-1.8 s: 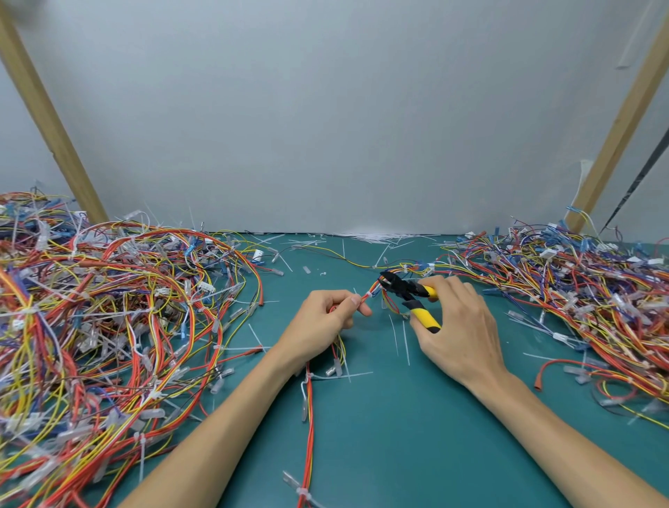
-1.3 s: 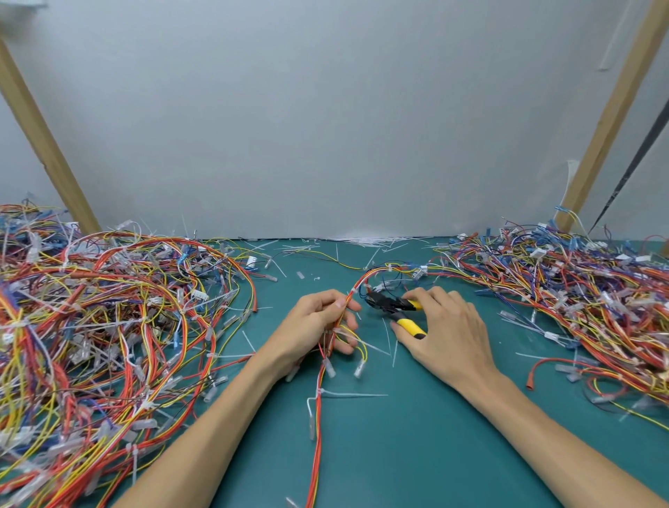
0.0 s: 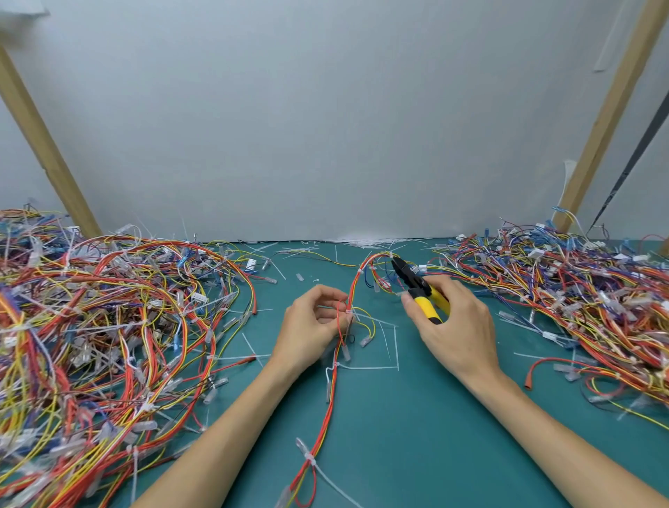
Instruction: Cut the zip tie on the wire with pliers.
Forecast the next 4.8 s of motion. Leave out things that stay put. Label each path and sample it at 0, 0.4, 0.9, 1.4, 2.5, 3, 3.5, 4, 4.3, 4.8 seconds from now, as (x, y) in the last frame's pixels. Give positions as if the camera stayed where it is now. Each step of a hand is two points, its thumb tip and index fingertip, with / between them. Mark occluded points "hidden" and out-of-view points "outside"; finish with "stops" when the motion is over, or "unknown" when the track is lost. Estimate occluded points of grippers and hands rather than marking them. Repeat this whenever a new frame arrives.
yellow-handled cutting pliers: (418, 290) (414, 294) (411, 296) (411, 295) (408, 297) (408, 295) (415, 292) (425, 287) (449, 279) (436, 282)
red and yellow wire harness with zip ties: (337, 356) (338, 357) (339, 357) (340, 353) (347, 362) (352, 361) (378, 339) (396, 343) (391, 347) (361, 349)
left hand: (351, 319)/(347, 303) (358, 320)/(345, 313) (353, 318)/(349, 322) (356, 307)/(355, 323) (359, 334)/(354, 288) (341, 347)/(358, 296) (361, 308)/(355, 310) (357, 310)/(324, 325) (358, 321)/(318, 329) (332, 314)/(314, 321)
right hand: (405, 297)/(419, 286) (402, 302)/(413, 289) (398, 305)/(409, 292) (399, 305)/(410, 291) (396, 307)/(408, 293) (398, 306)/(408, 291) (401, 302)/(413, 292) (411, 292)/(424, 274) (446, 272)/(429, 283) (426, 285)/(417, 286)

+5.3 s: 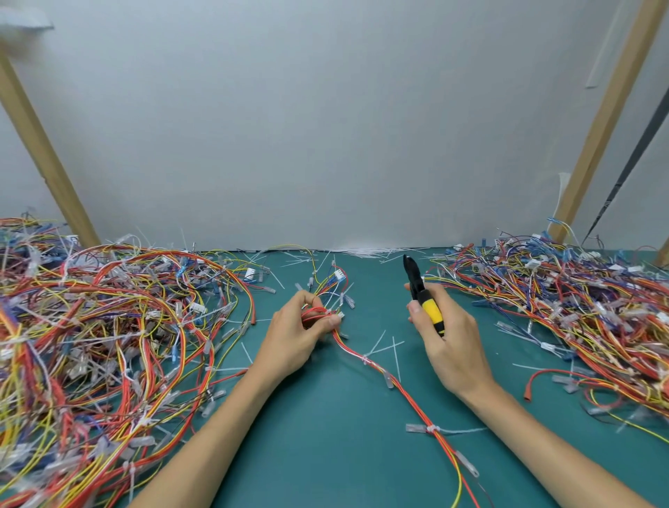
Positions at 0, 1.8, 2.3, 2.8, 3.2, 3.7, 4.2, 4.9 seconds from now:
yellow-handled cutting pliers: (423, 296) (409, 310) (409, 310) (409, 310) (403, 322) (399, 321) (406, 302) (390, 326)
red and yellow wire harness with zip ties: (364, 358) (358, 358) (358, 358) (358, 358) (366, 356) (377, 343) (388, 343) (384, 352)
right hand: (413, 304)/(407, 295) (401, 307)/(386, 325) (400, 308)/(387, 325) (398, 307)/(386, 325) (402, 299)/(384, 334) (401, 299)/(380, 334) (396, 307)/(400, 293) (381, 337)/(392, 326)

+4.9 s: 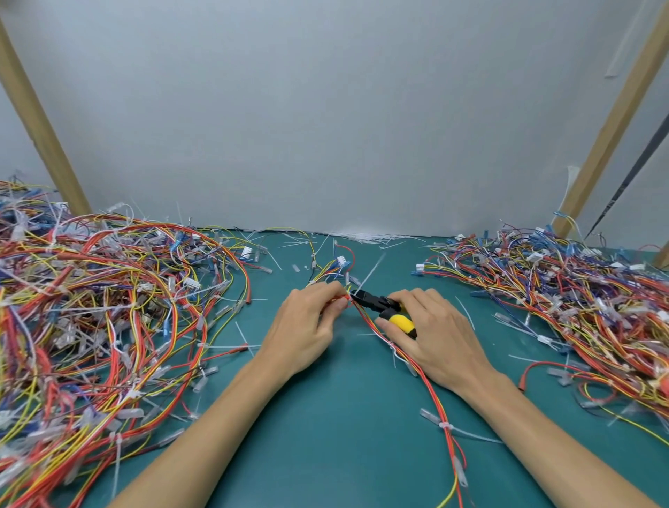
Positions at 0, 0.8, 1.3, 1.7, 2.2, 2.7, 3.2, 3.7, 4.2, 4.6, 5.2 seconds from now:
left hand: (342, 299)/(343, 305) (347, 306)/(347, 314) (347, 308)/(347, 319) (346, 308)/(349, 320) (346, 308)/(349, 320) (346, 308)/(350, 323) (347, 308)/(352, 322) (346, 307)/(348, 321) (344, 307)/(347, 323) (345, 304)/(354, 318) (343, 305)/(347, 321)
right hand: (379, 321)/(390, 311) (382, 327)/(404, 322) (387, 331)/(395, 317) (388, 329)/(403, 322) (388, 328)/(403, 322) (385, 326)/(398, 319) (387, 327)/(400, 321) (389, 325)/(403, 320) (390, 326)/(402, 322) (389, 325)/(402, 322) (391, 330)/(392, 313)

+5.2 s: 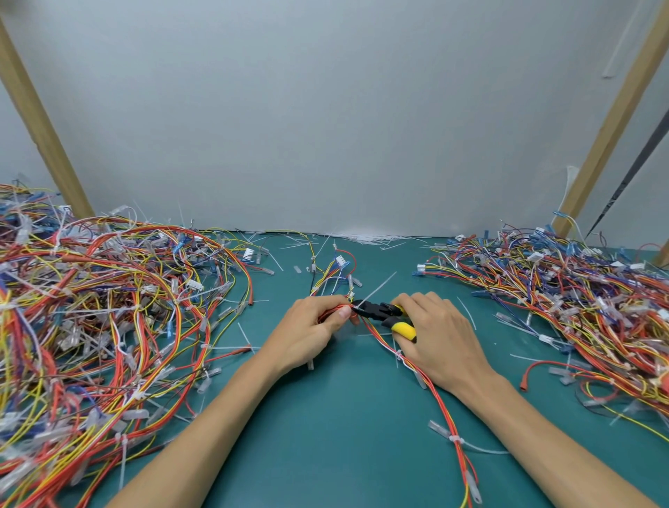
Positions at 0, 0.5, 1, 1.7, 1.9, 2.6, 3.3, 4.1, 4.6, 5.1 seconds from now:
yellow-handled cutting pliers: (391, 317) (391, 318) (392, 319) (391, 320) (392, 321) (391, 320) (434, 287) (476, 280) (470, 281) (458, 288)
red and yellow wire harness with zip ties: (384, 342) (384, 343) (384, 344) (384, 345) (384, 345) (384, 344) (381, 329) (381, 342) (370, 341) (344, 317)
left hand: (346, 306)/(349, 322) (346, 309)/(344, 326) (348, 309)/(348, 328) (350, 308)/(358, 331) (349, 309)/(354, 329) (349, 309)/(355, 330) (331, 286)/(334, 293) (379, 303)/(350, 339) (377, 341)/(360, 340) (350, 300)/(363, 296)
right hand: (393, 330)/(394, 314) (396, 334)/(407, 322) (393, 333)/(408, 325) (390, 330)/(405, 324) (390, 328)/(406, 325) (388, 329)/(404, 326) (423, 293)/(437, 310) (456, 277)/(448, 271) (455, 281)/(442, 276) (437, 291)/(434, 304)

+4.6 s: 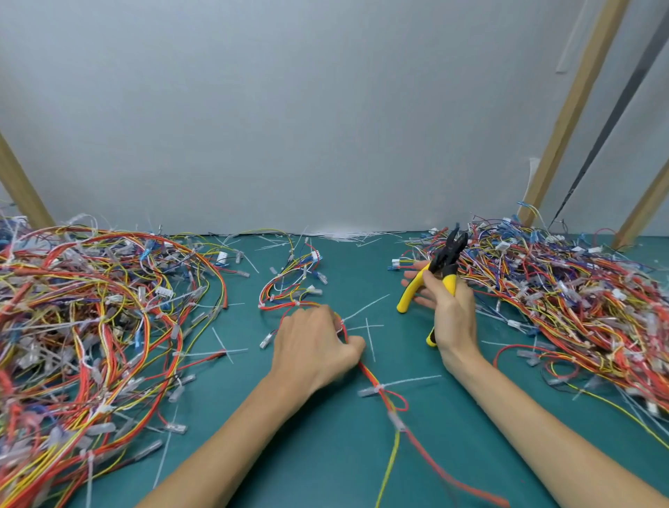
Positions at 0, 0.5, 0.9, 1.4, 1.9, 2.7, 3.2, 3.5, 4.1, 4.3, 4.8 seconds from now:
yellow-handled cutting pliers: (440, 272) (429, 279) (384, 286) (373, 291) (360, 301) (361, 305) stops
red and yellow wire harness with zip ties: (346, 336) (319, 314) (312, 314) (304, 314) (307, 320) stops
left hand: (353, 336)/(337, 337) (325, 298)/(337, 293) (324, 293)/(327, 300) (318, 291)/(315, 303) (326, 301)/(325, 311) stops
right hand: (426, 273)/(413, 269) (409, 283)/(407, 297) (376, 319)/(387, 299) (375, 312)/(382, 287) (368, 328)/(370, 295) (367, 328)/(371, 305) stops

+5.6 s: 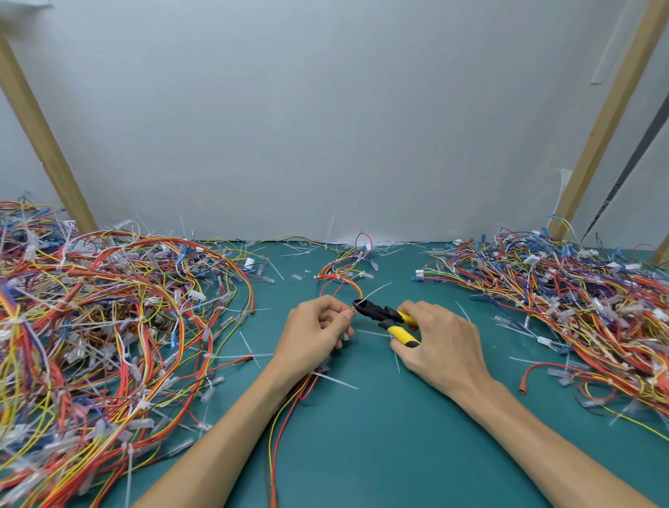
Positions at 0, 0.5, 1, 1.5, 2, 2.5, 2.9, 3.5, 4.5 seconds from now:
yellow-handled cutting pliers: (388, 318) (394, 314) (392, 316) (392, 317) (393, 317) (392, 318) (394, 319) (409, 298) (422, 290)
red and yellow wire harness with zip ties: (332, 332) (333, 330) (332, 331) (333, 330) (334, 331) (334, 332) (334, 332) (335, 334) (353, 366)
left hand: (348, 313)/(350, 321) (354, 308)/(355, 320) (353, 311)/(355, 322) (352, 311)/(354, 322) (352, 311)/(354, 322) (351, 313)/(354, 323) (353, 313)/(354, 323) (349, 304)/(360, 309) (344, 384)/(333, 389)
right hand: (391, 337)/(397, 320) (397, 332)/(393, 293) (394, 333)/(414, 320) (399, 331)/(422, 329) (395, 330)/(422, 330) (400, 330)/(426, 332) (400, 331)/(427, 334) (414, 319)/(421, 292) (417, 305)/(427, 286)

